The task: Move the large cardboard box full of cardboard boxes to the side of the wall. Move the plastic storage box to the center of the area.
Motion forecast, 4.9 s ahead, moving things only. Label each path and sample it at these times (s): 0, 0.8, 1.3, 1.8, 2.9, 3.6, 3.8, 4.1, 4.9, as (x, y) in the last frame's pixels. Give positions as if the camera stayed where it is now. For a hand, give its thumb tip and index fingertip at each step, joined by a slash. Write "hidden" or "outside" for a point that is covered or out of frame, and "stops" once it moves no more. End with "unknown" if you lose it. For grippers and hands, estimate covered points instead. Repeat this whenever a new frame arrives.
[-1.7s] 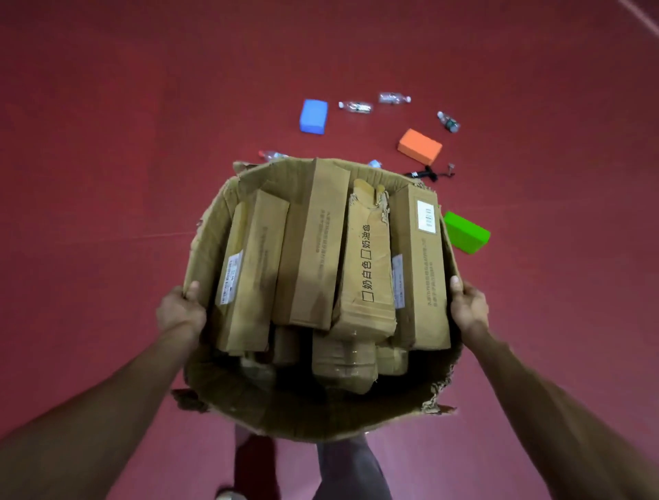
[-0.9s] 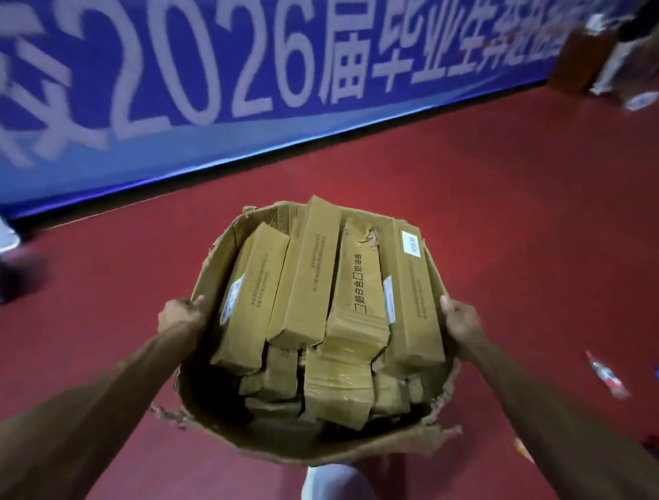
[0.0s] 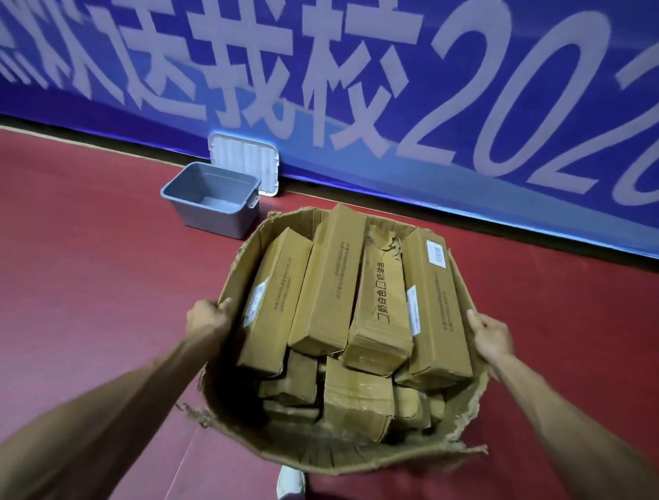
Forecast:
large cardboard box of cartons: (345, 338) (330, 203) (319, 193) (323, 209) (317, 212) stops
grey-blue plastic storage box: (212, 199) (212, 199) (212, 199) (212, 199) (212, 199) (215, 197) (218, 197) (221, 195) (191, 198)
left hand: (229, 300)/(224, 314) (264, 152)/(263, 163) (271, 147)/(270, 154) (284, 174)/(283, 178) (216, 148)/(219, 151) (194, 201)/(193, 205) (202, 205)/(200, 209) (193, 197)/(193, 200) (133, 192)/(135, 199)
right hand: (469, 312)/(464, 315) (400, 156)/(398, 164) (372, 161)/(371, 167) (363, 186)/(364, 190) (269, 159)/(269, 165) (242, 208)/(246, 213) (250, 204)/(254, 208) (256, 199)/(260, 201) (230, 171)/(235, 175)

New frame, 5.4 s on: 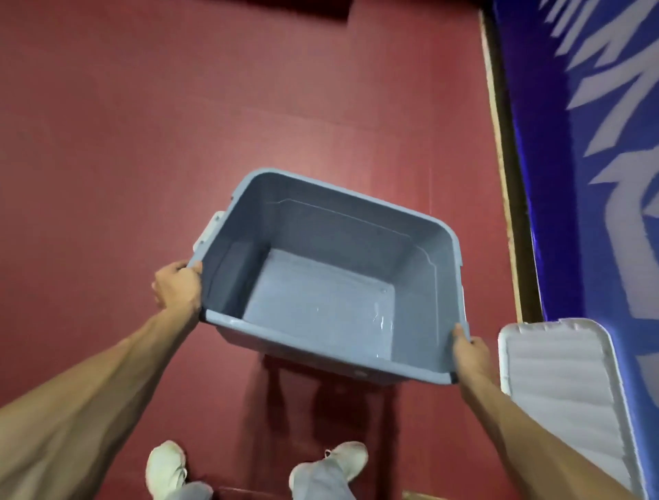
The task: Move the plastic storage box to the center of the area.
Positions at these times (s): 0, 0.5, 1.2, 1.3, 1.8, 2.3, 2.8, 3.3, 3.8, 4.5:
grey-blue plastic storage box: (329, 280) outside outside outside hidden hidden hidden outside outside outside
left hand: (197, 268)/(193, 262) outside unknown
right hand: (456, 326)/(455, 342) (0, 173)/(34, 207) outside outside unknown

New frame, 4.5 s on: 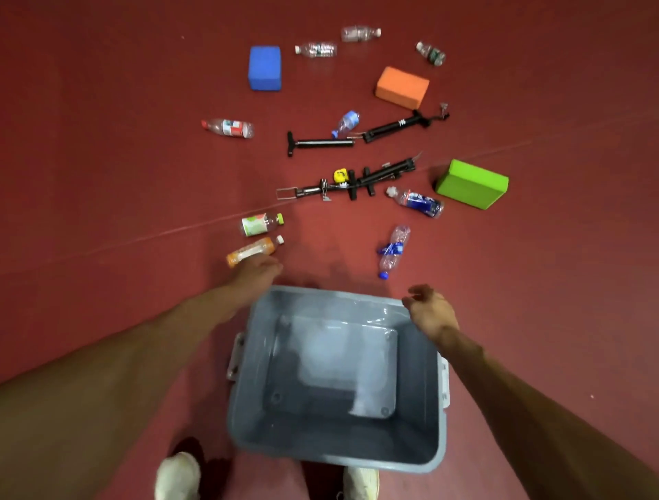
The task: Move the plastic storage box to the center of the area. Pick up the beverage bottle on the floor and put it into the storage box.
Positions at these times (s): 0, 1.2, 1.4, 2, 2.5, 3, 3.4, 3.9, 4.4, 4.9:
green-capped bottle with fruit label: (259, 224) (259, 224) (259, 224) (263, 232) (298, 225) (317, 347) (295, 344) (295, 344) hidden hidden
orange-label bottle with white cap: (253, 250) (253, 250) (253, 250) (258, 255) (289, 260) (294, 383) (318, 371) stops
left hand: (279, 266)/(283, 269) (215, 172)/(214, 171) (231, 197)/(235, 196) (257, 232)/(255, 225) (282, 217)/(289, 209) (303, 341)/(309, 327) (326, 311)/(339, 305) (354, 154)/(360, 156) (394, 132)/(398, 135) (400, 199)/(408, 191)
right hand: (404, 300)/(405, 291) (253, 209)/(262, 213) (254, 224)/(265, 230) (254, 243)/(267, 251) (285, 236)/(301, 245) (302, 366)/(308, 384) (307, 362)/(316, 368) (359, 210)/(368, 217) (398, 188)/(405, 196) (382, 244)/(404, 257)

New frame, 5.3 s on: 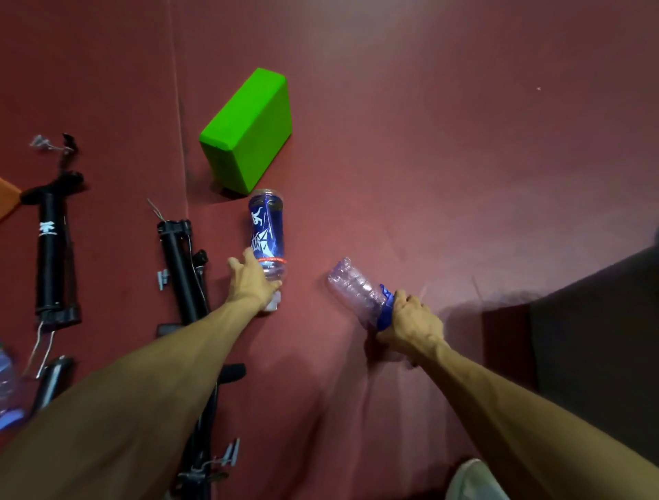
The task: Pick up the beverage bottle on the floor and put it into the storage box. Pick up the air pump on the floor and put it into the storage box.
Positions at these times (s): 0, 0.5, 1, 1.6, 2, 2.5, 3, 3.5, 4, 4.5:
dark-blue-label bottle with white cap: (267, 245) (392, 177) outside outside stops
clear blue-capped bottle with torn blue label: (371, 301) (474, 165) outside hidden hidden hidden hidden hidden hidden hidden
black air pump with hose: (185, 280) (185, 280) (185, 280) (185, 280) (185, 280) (185, 280) (208, 281) (294, 264) (292, 285) (322, 212)
black air pump with hose and white logo: (200, 443) (200, 443) (200, 443) (200, 443) (200, 443) (200, 443) (200, 443) (207, 432) (227, 370) (103, 341)
left hand: (280, 284)/(255, 255) (411, 225)/(381, 183) outside outside (219, 116)/(234, 111) (94, 292)/(100, 283) (153, 313)/(154, 310) (226, 351)/(204, 352) (251, 311)/(232, 301) (118, 180)/(119, 193)
right hand: (379, 335)/(398, 306) (458, 185)/(507, 164) outside outside (355, 128)/(363, 117) (169, 271)/(197, 263) (205, 314)/(227, 288) (293, 300)/(303, 279) (283, 318)/(299, 298) (316, 289)/(334, 251)

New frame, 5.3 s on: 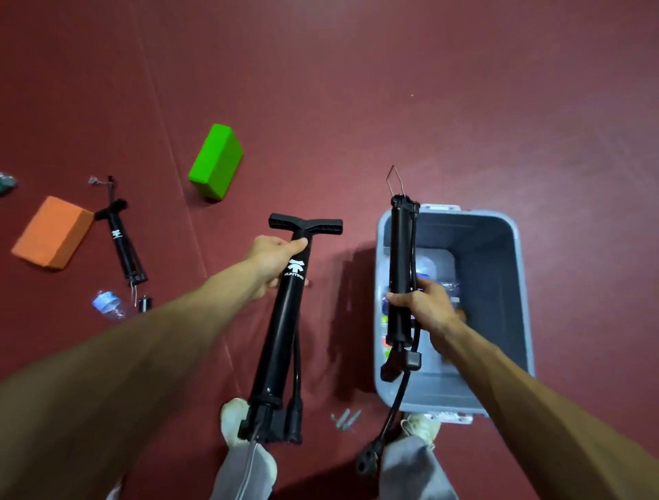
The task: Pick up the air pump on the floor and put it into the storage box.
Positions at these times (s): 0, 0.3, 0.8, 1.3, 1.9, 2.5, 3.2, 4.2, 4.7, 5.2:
black air pump with hose: (401, 278) (500, 276) (477, 289) (459, 299) (447, 293) stops
black air pump with hose and white logo: (282, 325) (470, 289) (426, 307) (410, 308) (406, 324) stops
black T-handle pump without hose: (144, 306) (144, 306) (144, 306) (144, 306) (144, 306) (144, 306) (144, 306) (153, 306) (244, 254) (426, 287)
yellow tape measure: (200, 310) (200, 310) (200, 310) (200, 310) (200, 310) (200, 310) (200, 310) (203, 285) (299, 264) (461, 332)
left hand: (307, 242)/(299, 253) (438, 216)/(425, 228) (429, 266)/(419, 269) (405, 282)/(401, 283) (390, 231)/(389, 226) (124, 294)/(126, 288) (107, 363)/(108, 358) (161, 323)/(158, 318) (245, 280)/(250, 267) (422, 305)/(424, 297)
right hand: (386, 300)/(391, 291) (490, 303)/(494, 289) (470, 311)/(480, 299) (466, 317)/(466, 310) (455, 250)/(450, 243) (209, 268)/(208, 261) (166, 323)/(166, 309) (198, 295)/(211, 270) (289, 267)/(300, 254) (450, 327)/(462, 323)

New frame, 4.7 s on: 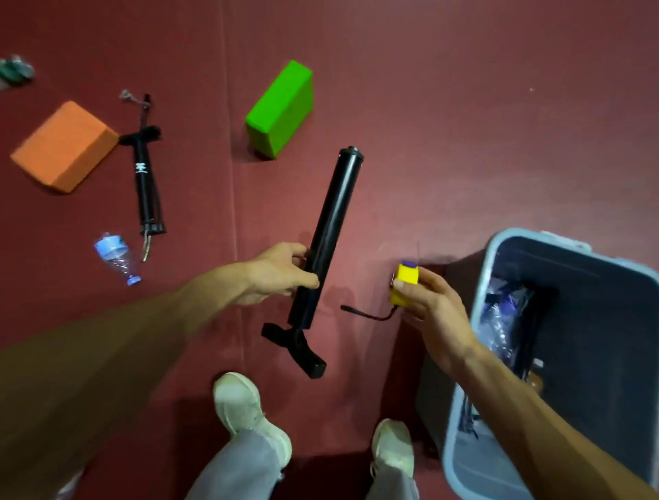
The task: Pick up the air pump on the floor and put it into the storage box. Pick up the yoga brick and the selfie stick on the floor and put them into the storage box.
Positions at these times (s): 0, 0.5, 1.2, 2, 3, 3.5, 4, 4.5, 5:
black T-handle pump without hose: (323, 247) (485, 333) (521, 343) stops
yellow tape measure: (405, 285) (576, 423) (515, 432) hidden hidden hidden hidden hidden hidden
red-label bottle with red cap: (53, 468) (53, 468) (53, 468) (53, 468) outside (17, 294) (23, 295) outside (287, 429)
small bottle with light-blue label: (117, 258) (117, 258) (117, 258) (117, 258) (117, 258) (117, 258) (102, 256) (53, 278) (423, 467)
left hand: (317, 285)/(325, 268) (543, 377)/(544, 365) (431, 330)/(441, 324) outside outside (18, 288)/(10, 291) (26, 288)/(16, 291) outside (301, 430)/(281, 400)
right hand: (390, 286)/(400, 267) (562, 412)/(573, 406) (509, 361)/(509, 354) (30, 467)/(30, 456) outside/(9, 364) (81, 261)/(106, 241) (84, 260)/(101, 241) (10, 281)/(59, 248) (407, 466)/(422, 452)

